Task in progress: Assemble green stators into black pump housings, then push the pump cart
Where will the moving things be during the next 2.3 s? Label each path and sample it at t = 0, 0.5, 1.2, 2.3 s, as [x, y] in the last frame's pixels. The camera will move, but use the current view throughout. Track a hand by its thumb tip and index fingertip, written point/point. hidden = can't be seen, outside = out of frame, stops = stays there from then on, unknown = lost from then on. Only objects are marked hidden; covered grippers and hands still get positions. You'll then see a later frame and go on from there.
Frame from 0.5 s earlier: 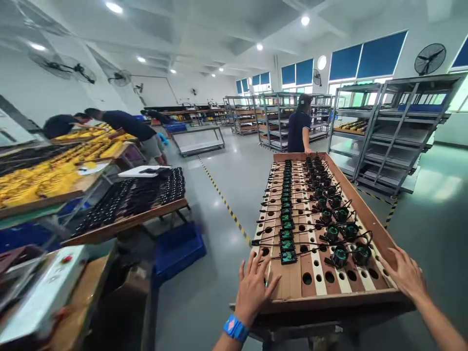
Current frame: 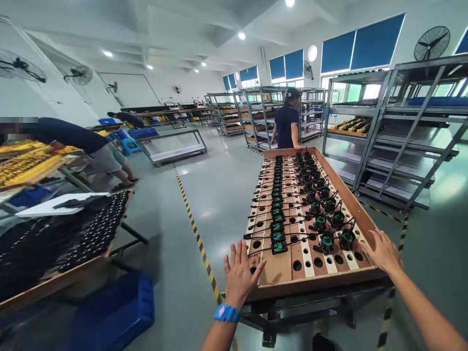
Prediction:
cart with wooden tray of black pumps: [301, 214] [299, 205] [301, 201] [317, 184]
left hand: [263, 261]/[243, 243] [264, 247]/[252, 230] [264, 241]/[257, 228] [284, 214]/[276, 209]
right hand: [362, 242]/[369, 231] [358, 234]/[361, 226] [350, 232]/[350, 225] [361, 207]/[359, 205]

